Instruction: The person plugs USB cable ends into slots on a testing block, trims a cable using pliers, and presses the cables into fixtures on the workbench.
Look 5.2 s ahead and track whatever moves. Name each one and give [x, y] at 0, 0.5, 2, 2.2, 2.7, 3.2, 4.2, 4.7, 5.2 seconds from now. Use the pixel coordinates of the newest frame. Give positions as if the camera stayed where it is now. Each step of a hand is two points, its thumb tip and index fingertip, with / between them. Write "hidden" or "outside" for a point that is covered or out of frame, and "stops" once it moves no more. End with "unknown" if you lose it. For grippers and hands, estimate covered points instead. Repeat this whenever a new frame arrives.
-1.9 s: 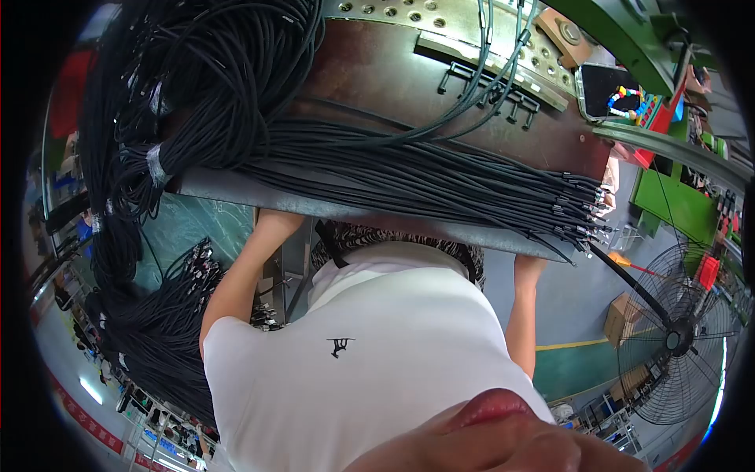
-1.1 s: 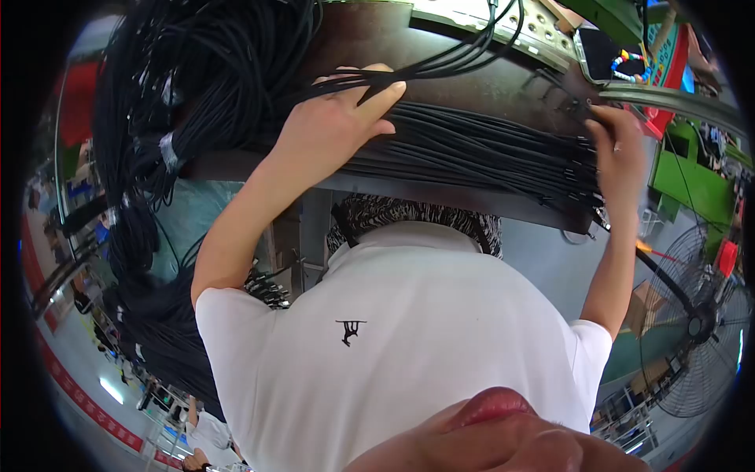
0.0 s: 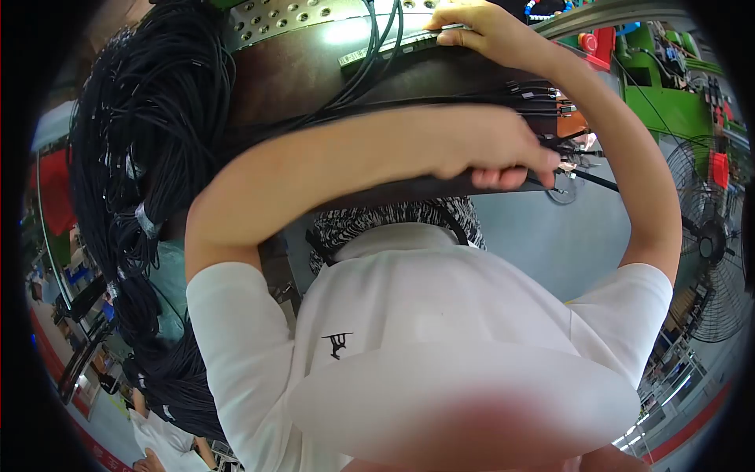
slotted metal block: [403, 45] [420, 103] [398, 106] [403, 105] [410, 105] [396, 106] [425, 101] [425, 103] [432, 100]
bunch of black USB cables: [525, 179] [452, 153] [417, 160] [416, 156] [409, 138] [423, 153] [451, 163] [442, 157] [472, 167]
left hand: [559, 164]/[540, 188] [444, 164]/[462, 181] [404, 183]/[429, 204] [403, 181]/[429, 193] [398, 175]/[424, 195] [389, 171]/[419, 191] [436, 180]/[458, 177] [405, 137]/[438, 159] [448, 195]/[435, 209]
right hand: [445, 44]/[437, 28] [541, 133]/[511, 102] [430, 86]/[415, 69] [436, 101]/[437, 97] [454, 89]/[450, 83] [435, 116]/[418, 113] [486, 72]/[474, 58] [478, 114]/[463, 97] [502, 99]/[494, 81]

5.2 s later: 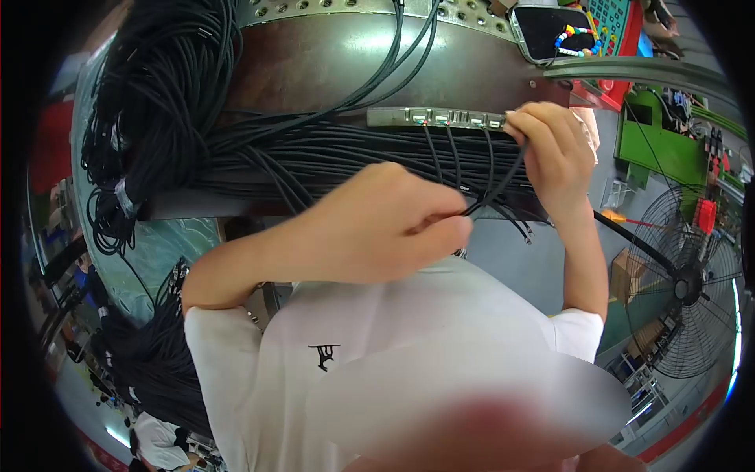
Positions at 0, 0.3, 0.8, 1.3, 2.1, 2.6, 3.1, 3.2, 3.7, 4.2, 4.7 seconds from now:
slotted metal block: [446, 118] [466, 119] [447, 117] [448, 116] [448, 116] [430, 118] hidden hidden hidden hidden hidden
slotted metal block: hidden hidden hidden hidden outside [401, 27] stops
black plastic comb-shaped runner: hidden hidden hidden hidden outside [407, 34] stops
bunch of black USB cables: [389, 68] [389, 68] [389, 68] [404, 57] [170, 180] hidden hidden hidden hidden hidden hidden
bunch of black USB cables: [474, 195] [468, 213] [460, 207] [450, 216] [450, 216] [438, 210] [385, 64] [382, 62] [403, 77] stops
left hand: [454, 230]/[435, 238] [432, 137]/[441, 114] [418, 129]/[410, 119] outside [84, 117]/[87, 139] [396, 149]/[395, 168] outside outside outside outside [262, 202]/[261, 187]
right hand: [518, 132]/[516, 114] [487, 134]/[510, 125] [479, 138]/[499, 124] outside outside [457, 125]/[452, 105] outside outside outside outside [490, 214]/[491, 199]

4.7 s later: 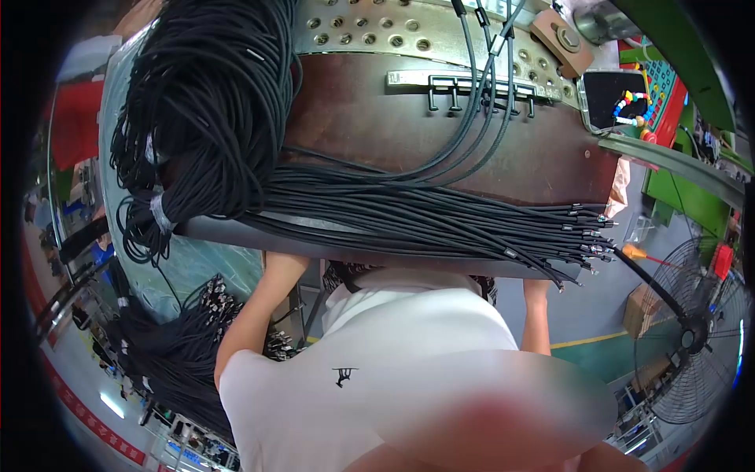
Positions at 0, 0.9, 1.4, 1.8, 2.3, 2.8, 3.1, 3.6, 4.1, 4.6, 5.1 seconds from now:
slotted metal block: [474, 84] [474, 84] [479, 104] [534, 145] [532, 145] [493, 158] [491, 179] [484, 169] [484, 172] [504, 178] [504, 178]
black plastic comb-shaped runner: [481, 92] [481, 92] [486, 108] [571, 164] hidden hidden hidden hidden hidden hidden hidden
bunch of black USB cables: [472, 136] [472, 136] [446, 147] [480, 129] stops
bunch of black USB cables: hidden hidden hidden hidden [590, 238] [507, 244] [487, 242] [462, 237] [463, 239] [462, 252] [496, 269]
left hand: [306, 226]/[305, 211] [338, 276]/[336, 256] [428, 230]/[433, 169] [378, 181]/[383, 162] [607, 254]/[587, 229] [510, 260]/[524, 249] [489, 252]/[498, 261] [455, 249]/[481, 256] [467, 260]/[475, 259] [470, 267]/[477, 251] [508, 276]/[513, 267]
right hand: [522, 257]/[525, 242] [608, 254]/[618, 242] [496, 133]/[521, 96] [579, 173]/[600, 165] [504, 280]/[508, 264] [520, 173]/[527, 157] [530, 208]/[531, 199] [486, 182]/[493, 179] [491, 188]/[492, 181] [477, 252]/[486, 237] [512, 267]/[523, 250]

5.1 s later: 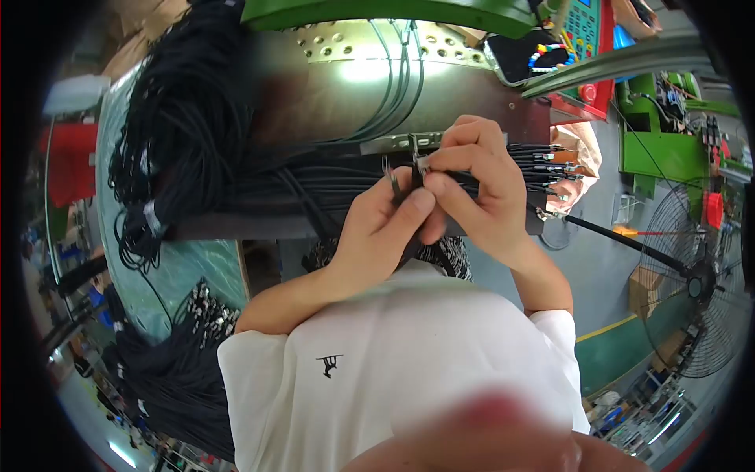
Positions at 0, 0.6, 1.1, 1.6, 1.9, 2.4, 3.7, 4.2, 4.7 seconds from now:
bunch of black USB cables: [413, 189] [396, 174] [403, 172] [388, 200] [393, 217] [394, 231] [386, 212] stops
yellow-handled pliers: hidden [571, 37] [620, 271] [532, 322] [457, 247] [448, 239] [446, 210] stops
left hand: [424, 191]/[436, 192] [407, 158]/[431, 165] [424, 164]/[441, 150] [411, 198]/[425, 169] [413, 215]/[427, 182] [417, 230]/[421, 195] [404, 202]/[416, 179] stops
right hand: [428, 183]/[429, 162] [565, 50]/[572, 35] [605, 248]/[595, 239] [522, 365]/[523, 266] [490, 225]/[492, 190] [489, 222]/[476, 185] [466, 218]/[457, 174] [460, 225]/[448, 178] [462, 215]/[450, 173]

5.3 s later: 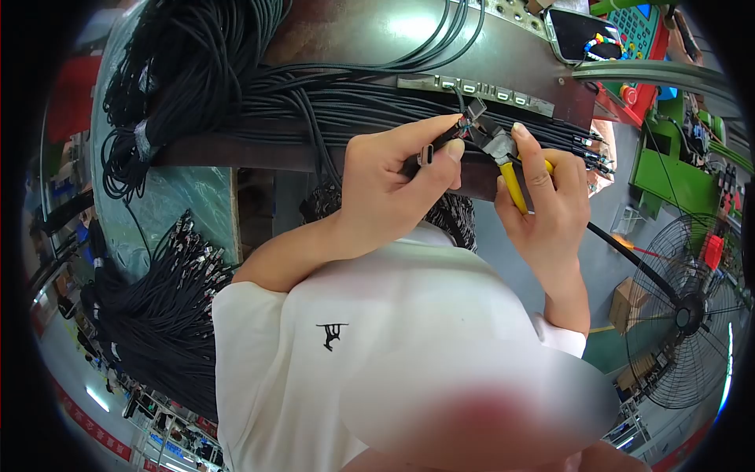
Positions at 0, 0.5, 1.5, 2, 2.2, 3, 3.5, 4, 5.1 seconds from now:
slotted metal block: [479, 91] [479, 91] [479, 91] [479, 91] [479, 91] [451, 85] [463, 80] [469, 87] [478, 84]
bunch of black USB cables: [428, 151] [429, 144] [434, 130] [432, 103] [429, 98] [427, 153] [447, 149] [453, 152] [508, 159]
yellow-handled pliers: [506, 157] [506, 155] [549, 172] [641, 39] [631, 38] stops
left hand: [450, 145]/[468, 114] [456, 142]/[470, 112] [461, 122]/[481, 110] [456, 90]/[471, 79] [451, 81]/[463, 68] [438, 93]/[475, 131] [468, 108]/[494, 151] [476, 101]/[499, 173] [491, 152]/[502, 140]
right hand: [515, 178]/[520, 125] [514, 178]/[509, 131] [523, 200]/[530, 151] [626, 35]/[644, 37] [640, 43]/[656, 43] [475, 96]/[477, 83] [493, 90]/[494, 73] [515, 104]/[516, 96] [530, 106]/[534, 94]

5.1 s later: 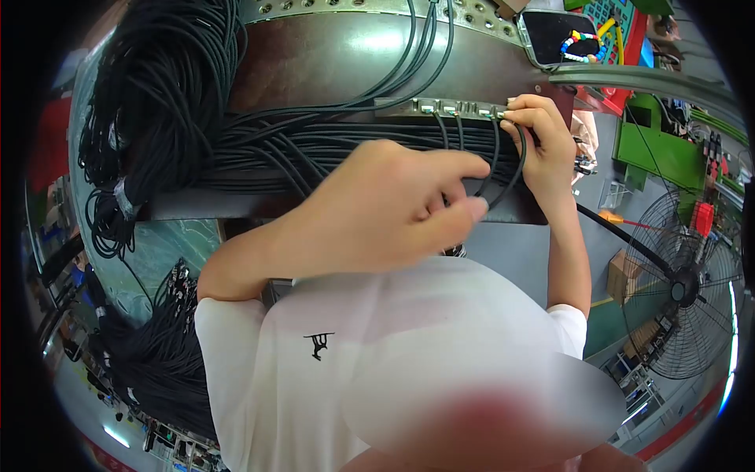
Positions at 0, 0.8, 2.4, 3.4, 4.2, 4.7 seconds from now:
bunch of black USB cables: [415, 65] [428, 43] hidden hidden hidden hidden
bunch of black USB cables: [486, 189] [456, 205] [388, 57] [428, 61] stops
left hand: [467, 205]/[479, 182] outside outside outside outside outside
right hand: [506, 123]/[511, 113] outside outside outside outside outside

